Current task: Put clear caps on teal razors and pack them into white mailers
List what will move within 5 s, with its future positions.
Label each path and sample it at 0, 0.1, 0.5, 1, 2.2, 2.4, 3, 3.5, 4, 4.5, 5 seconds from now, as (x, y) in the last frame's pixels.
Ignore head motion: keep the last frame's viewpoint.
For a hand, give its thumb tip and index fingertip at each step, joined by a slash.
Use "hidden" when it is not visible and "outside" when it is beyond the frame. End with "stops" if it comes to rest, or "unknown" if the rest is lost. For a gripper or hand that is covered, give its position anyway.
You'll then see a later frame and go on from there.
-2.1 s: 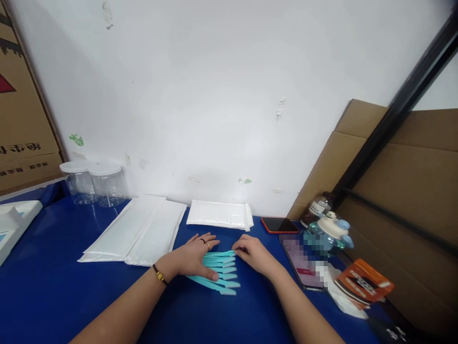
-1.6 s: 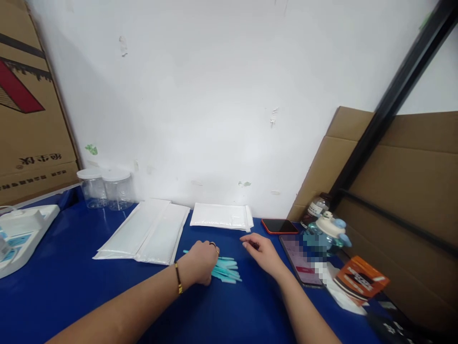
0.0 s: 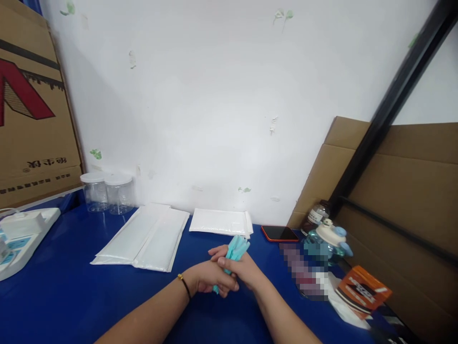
bunch of teal razors: (233, 256) (242, 254) (278, 238) (285, 235) hidden hidden hidden hidden hidden hidden hidden
white bubble mailer: (220, 222) (220, 222) (226, 221) (233, 232) (226, 216) (233, 229) (227, 270) (223, 280) (232, 220) (228, 218) (224, 216)
right hand: (220, 259)/(216, 258) (232, 248)/(226, 256) (279, 224)/(269, 228) (282, 223)/(278, 227) (242, 207)/(242, 202) (249, 200)/(246, 200) (250, 221)/(243, 214) (243, 230)/(244, 228) (261, 218)/(261, 217) (247, 227)/(241, 219) (231, 232)/(229, 217)

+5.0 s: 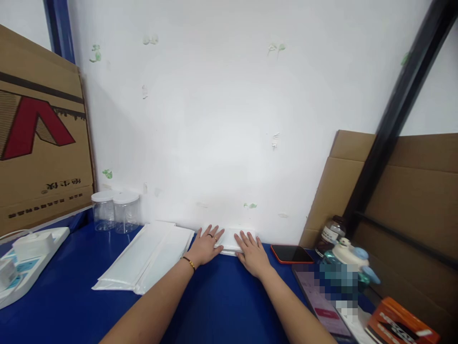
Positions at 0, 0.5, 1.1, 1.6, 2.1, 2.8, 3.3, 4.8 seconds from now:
white bubble mailer: (166, 256) (165, 260) (199, 293) (221, 252) (218, 250) (180, 262) (155, 271) (132, 246)
bunch of teal razors: hidden hidden hidden hidden (246, 274) (235, 271) (224, 286) (214, 300)
left hand: (219, 246)/(222, 230) (175, 265)/(178, 246) (196, 289)/(214, 270) (181, 232)/(195, 220) (213, 233)/(214, 222) (158, 249)/(166, 240) (123, 260)/(135, 248) (113, 236)/(123, 225)
right hand: (238, 253)/(236, 235) (239, 259)/(242, 237) (236, 260)/(237, 246) (250, 259)/(247, 257) (243, 259)/(240, 262) (245, 259)/(251, 271) (241, 265)/(245, 278) (228, 316)/(220, 304)

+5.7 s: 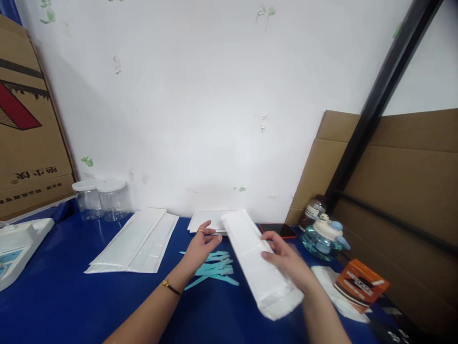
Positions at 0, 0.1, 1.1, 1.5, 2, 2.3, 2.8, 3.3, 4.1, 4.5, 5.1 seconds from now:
white bubble mailer: (259, 264) (280, 271) (263, 278) stops
teal razor: hidden hidden hidden (216, 296) (206, 299) stops
teal razor: hidden hidden hidden hidden (218, 277) (218, 279) (208, 289) (201, 294) stops
left hand: (220, 237)/(214, 224) (217, 251)/(214, 240) (207, 271)/(207, 273) (204, 300)/(207, 300) (204, 280)/(206, 275) (207, 279)/(210, 272) (192, 287)/(195, 292) (200, 274)/(202, 272) (200, 273)/(202, 268) (197, 270)/(196, 275) (198, 272)/(201, 264)
right hand: (265, 256)/(264, 242) (280, 259)/(282, 253) (224, 261)/(226, 266) (237, 294)/(237, 292) (234, 281)/(236, 277) (238, 285)/(235, 281) (240, 287)/(240, 285) (227, 274)/(228, 269) (232, 272)/(231, 269) (230, 275)/(229, 278) (230, 269)/(229, 267)

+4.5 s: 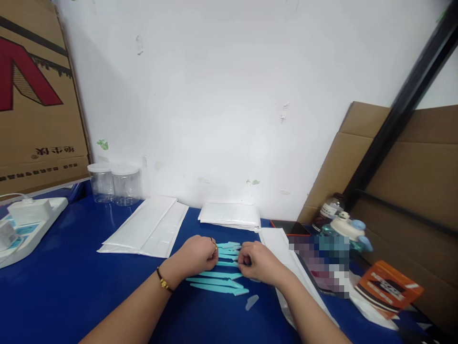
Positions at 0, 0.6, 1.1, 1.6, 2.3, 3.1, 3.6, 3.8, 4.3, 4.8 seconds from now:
bunch of teal razors: (228, 250) (228, 250) (228, 250) (228, 250) (228, 250) (221, 249) (216, 272) stops
left hand: (210, 257)/(209, 263) (211, 260)/(214, 252) (211, 257)/(213, 260) (206, 261)/(208, 257) (207, 250)/(207, 253) (206, 251)/(209, 246) (198, 255)/(200, 258) (205, 252)/(204, 250) (211, 239)/(209, 244) (206, 254)/(207, 257)
right hand: (244, 266)/(243, 269) (245, 259)/(243, 258) (248, 261)/(245, 263) (251, 256)/(250, 258) (250, 251)/(249, 253) (243, 250)/(241, 254) (259, 250)/(258, 255) (257, 252)/(255, 255) (239, 249)/(236, 241) (250, 255)/(252, 260)

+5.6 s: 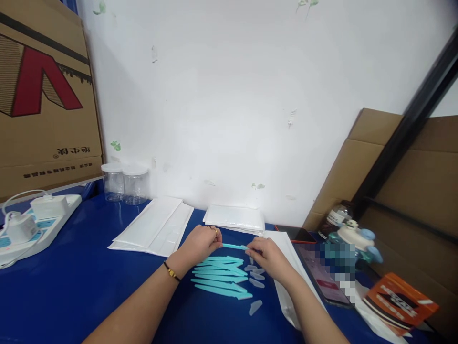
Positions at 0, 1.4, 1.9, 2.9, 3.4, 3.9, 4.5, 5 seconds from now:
bunch of teal razors: (220, 276) (216, 247) (220, 246) (231, 241) stops
pile of clear caps: (255, 278) (249, 255) (253, 254) stops
teal razor: hidden hidden hidden (232, 244) (232, 244) (233, 245) (233, 252) (233, 285)
left hand: (221, 243)/(217, 245) (227, 246)/(227, 233) (223, 257)/(221, 249) (223, 244)/(223, 246) (229, 247)/(230, 247) (229, 248)/(229, 248) (234, 254)/(237, 254) (226, 291)/(233, 283)
right hand: (248, 250)/(248, 257) (238, 253)/(243, 239) (269, 229)/(269, 242) (252, 248)/(251, 246) (256, 237)/(251, 242) (254, 238)/(249, 243) (246, 247)/(245, 255) (257, 265)/(258, 265)

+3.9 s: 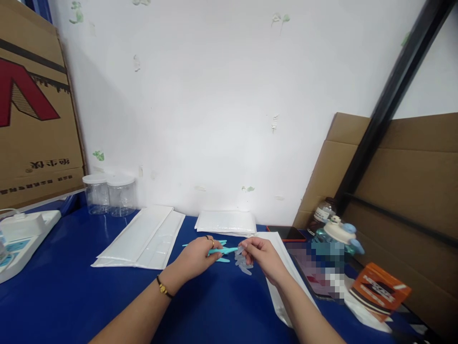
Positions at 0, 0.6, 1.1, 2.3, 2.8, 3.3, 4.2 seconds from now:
teal razor: (224, 250) (224, 258) (225, 292) (216, 299) stops
teal razor: hidden hidden hidden (223, 263) (226, 266) (226, 285) (214, 287)
left hand: (221, 255)/(221, 254) (225, 260)/(228, 260) (218, 299)/(225, 290) (212, 257)/(211, 264) (218, 260)/(215, 266) (218, 280)/(220, 287) (212, 247)/(211, 254)
right hand: (244, 242)/(240, 247) (237, 252)/(237, 260) (249, 269)/(250, 269) (245, 265)/(240, 267) (238, 267)/(236, 266) (252, 256)/(248, 258) (249, 259)/(245, 261)

